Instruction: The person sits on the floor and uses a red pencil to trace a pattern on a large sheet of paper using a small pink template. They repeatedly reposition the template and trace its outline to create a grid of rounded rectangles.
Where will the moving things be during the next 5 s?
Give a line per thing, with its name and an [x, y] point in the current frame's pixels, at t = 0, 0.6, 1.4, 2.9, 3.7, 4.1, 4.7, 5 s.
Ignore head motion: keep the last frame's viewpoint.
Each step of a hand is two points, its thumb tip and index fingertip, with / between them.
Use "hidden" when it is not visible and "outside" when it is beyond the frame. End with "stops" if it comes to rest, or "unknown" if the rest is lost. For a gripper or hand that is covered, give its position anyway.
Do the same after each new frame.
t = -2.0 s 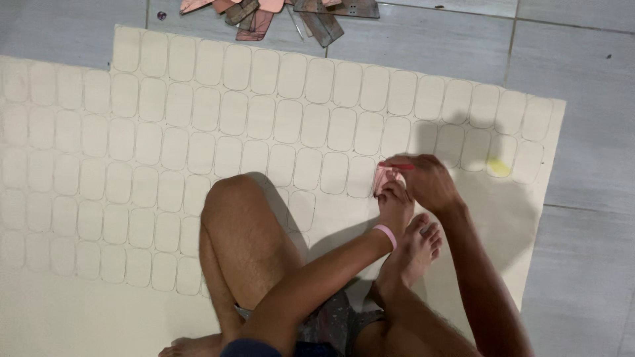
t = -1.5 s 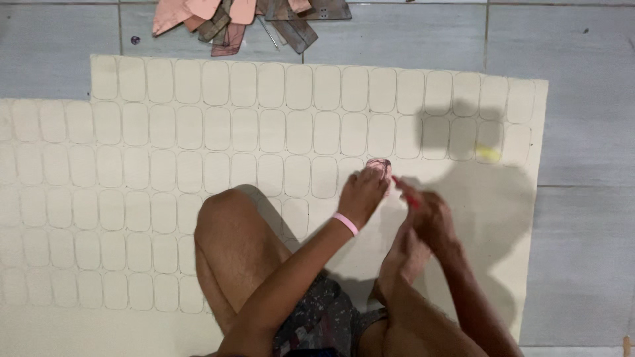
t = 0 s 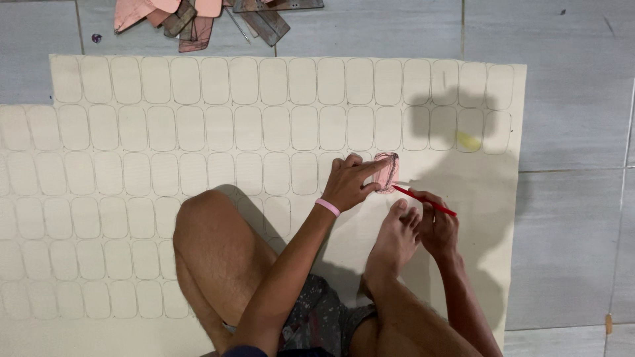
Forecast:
small pink template: [386, 173] [387, 175] [390, 174] [407, 181] [407, 179] [404, 183] [405, 176] [408, 177]
red pencil: [425, 200] [429, 194] [392, 174] [450, 203] [453, 199] [408, 186] [438, 204] [420, 211]
left hand: [382, 189]/[388, 161] [382, 191]/[388, 162] [409, 223]/[406, 212] [403, 199]/[410, 166] [398, 194]/[405, 172] [415, 221]/[425, 203] [401, 190]/[406, 175] [398, 184]/[404, 178]
right hand: [430, 202]/[419, 192] [433, 194]/[423, 186] [392, 181]/[393, 179] [455, 201]/[444, 193] [458, 197]/[448, 190] [411, 198]/[404, 197] [436, 202]/[427, 190] [421, 215]/[414, 201]

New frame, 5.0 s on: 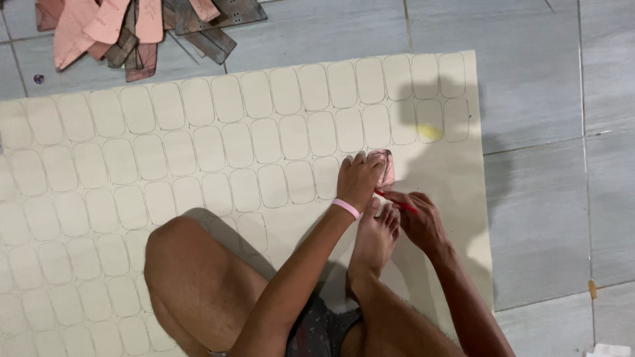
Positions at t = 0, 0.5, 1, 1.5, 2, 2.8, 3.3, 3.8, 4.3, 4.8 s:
small pink template: [382, 169] [396, 174] [396, 174] [395, 172] [394, 172] [394, 178] [393, 176] [388, 175] [404, 188] [404, 188]
red pencil: [397, 202] [439, 188] [450, 187] [450, 185] [445, 182] [405, 171] [429, 207] [432, 208] [430, 282] [428, 257]
left hand: [372, 177]/[378, 170] [393, 190]/[392, 173] [391, 187]/[390, 170] [391, 187]/[390, 170] [391, 189]/[389, 172] [405, 206]/[403, 199] [384, 188]/[390, 176] [385, 192]/[384, 183] [384, 205]/[385, 201] [408, 216]/[397, 220]
right hand: [398, 206]/[389, 193] [442, 188]/[432, 180] [455, 184]/[444, 177] [454, 182]/[443, 175] [449, 179]/[439, 174] [405, 173]/[399, 175] [427, 207]/[420, 197] [432, 212]/[426, 200] [418, 289]/[420, 283] [413, 255]/[418, 247]

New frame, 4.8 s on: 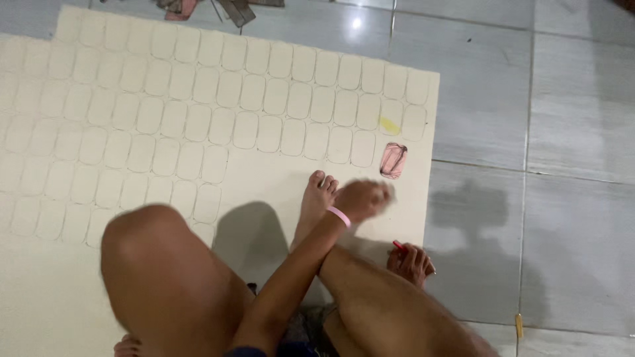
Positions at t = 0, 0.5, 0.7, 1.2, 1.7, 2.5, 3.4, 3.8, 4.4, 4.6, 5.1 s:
small pink template: [393, 161] [393, 161] [393, 161] [391, 181] [388, 178] [388, 180] [389, 171] [391, 172] [397, 175] [410, 180] [413, 178]
red pencil: [409, 253] [429, 212] [422, 208] [418, 198] [412, 194] [401, 183] [410, 203] [420, 198] [435, 194] [446, 202] [449, 201]
left hand: [390, 197]/[381, 202] [384, 300]/[388, 282] [397, 288]/[394, 276] [368, 175]/[375, 170] [359, 179]/[377, 174] [388, 197]/[397, 185] [383, 183]/[388, 174] [385, 180]/[388, 173] [393, 186]/[398, 172] [406, 188]/[414, 175] [409, 189]/[416, 174]
right hand: [394, 248]/[400, 241] [410, 215]/[422, 202] [398, 215]/[412, 197] [395, 202]/[406, 183] [392, 200]/[401, 180] [405, 190]/[392, 182] [408, 205]/[405, 204] [415, 197]/[409, 193] [434, 193]/[428, 188] [448, 201]/[442, 194] [451, 200]/[443, 193]

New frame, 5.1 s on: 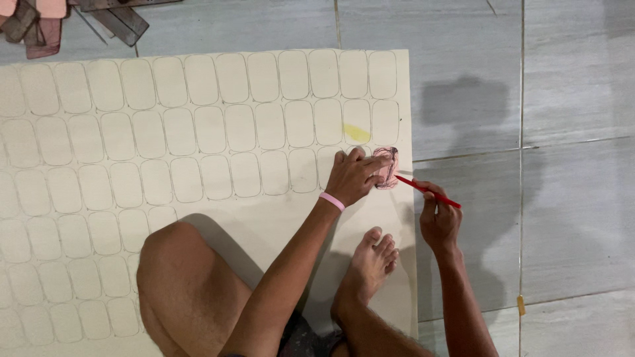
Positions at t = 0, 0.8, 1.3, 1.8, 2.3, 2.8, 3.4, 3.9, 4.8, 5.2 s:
small pink template: [385, 168] [376, 175] [381, 178] [389, 180] [398, 188] [352, 246] [225, 283] [193, 275] outside outside
red pencil: [429, 191] [395, 180] [396, 164] [413, 164] [403, 198] [422, 207] [300, 196] [257, 204] [383, 125] [307, 119]
left hand: [383, 181]/[388, 163] [384, 191]/[393, 177] [391, 194]/[391, 178] [392, 186]/[391, 177] [379, 174]/[388, 170] [331, 227]/[342, 214] [148, 329]/[145, 329] [191, 287]/[181, 285] [58, 150]/[92, 144] outside/[38, 84]
right hand: [431, 190]/[420, 183] [404, 184]/[394, 189] [394, 172]/[391, 170] [413, 168]/[405, 166] [408, 199]/[402, 202] [421, 205]/[415, 198] [289, 210]/[285, 192] [251, 217]/[236, 204] [371, 104]/[369, 92] [308, 142]/[291, 120]

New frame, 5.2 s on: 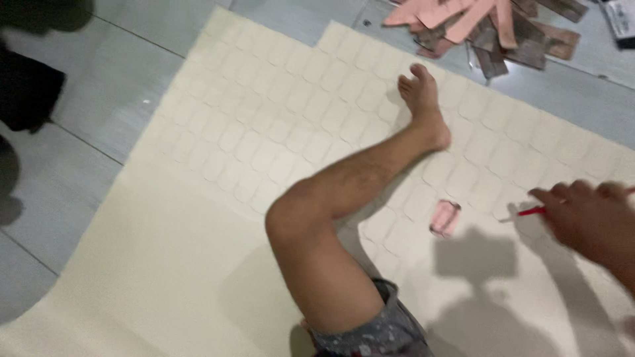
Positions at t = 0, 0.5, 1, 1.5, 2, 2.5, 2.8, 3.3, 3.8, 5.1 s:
small pink template: [444, 218] [423, 208] [443, 211] [445, 207] [443, 207] [436, 207] [436, 207] [440, 205] [448, 203] [477, 212]
red pencil: [561, 204] [458, 239] [450, 245] [446, 243] [443, 243] [476, 221] [427, 227] [456, 216] [422, 244] [478, 266]
left hand: [412, 74]/[403, 87] [238, 223]/[234, 230] [413, 212]/[413, 199] [400, 216]/[400, 209] [410, 223]/[417, 210] [412, 230]/[426, 218] [420, 240]/[433, 226] [428, 232]/[426, 226] [415, 226]/[424, 215] [434, 243]/[451, 221]
right hand: [548, 221]/[538, 198] [429, 242]/[447, 221] [422, 241]/[443, 221] [417, 241]/[438, 221] [411, 243]/[434, 223] [467, 217]/[466, 210] [428, 240]/[419, 233] [454, 216]/[450, 207] [421, 245]/[418, 239] [479, 263]/[471, 255]

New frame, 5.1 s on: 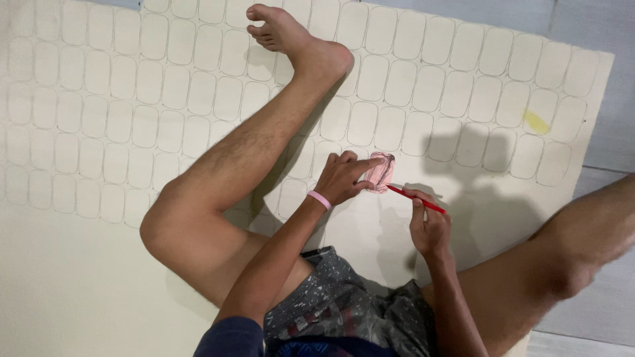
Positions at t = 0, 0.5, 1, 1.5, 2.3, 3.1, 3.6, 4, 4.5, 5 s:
small pink template: [379, 173] [380, 172] [381, 171] [382, 171] [399, 178] [404, 175] [399, 173] [401, 177] [399, 174] [401, 171]
red pencil: [417, 199] [421, 194] [379, 172] [400, 207] [437, 205] [443, 200] [446, 170] [406, 176] [420, 166] [435, 175]
left hand: [372, 190]/[381, 163] [370, 188]/[377, 164] [388, 195]/[394, 190] [375, 179]/[381, 171] [390, 193]/[396, 173] [398, 194]/[404, 165] [406, 191]/[406, 176] [407, 203]/[408, 198] [405, 193]/[403, 183] [404, 187]/[403, 180]
right hand: [416, 197]/[408, 190] [425, 190]/[415, 183] [384, 178]/[380, 175] [403, 205]/[392, 194] [441, 204]/[429, 195] [446, 196]/[437, 191] [437, 172]/[426, 168] [408, 187]/[395, 186] [422, 172]/[413, 169] [434, 178]/[427, 173]

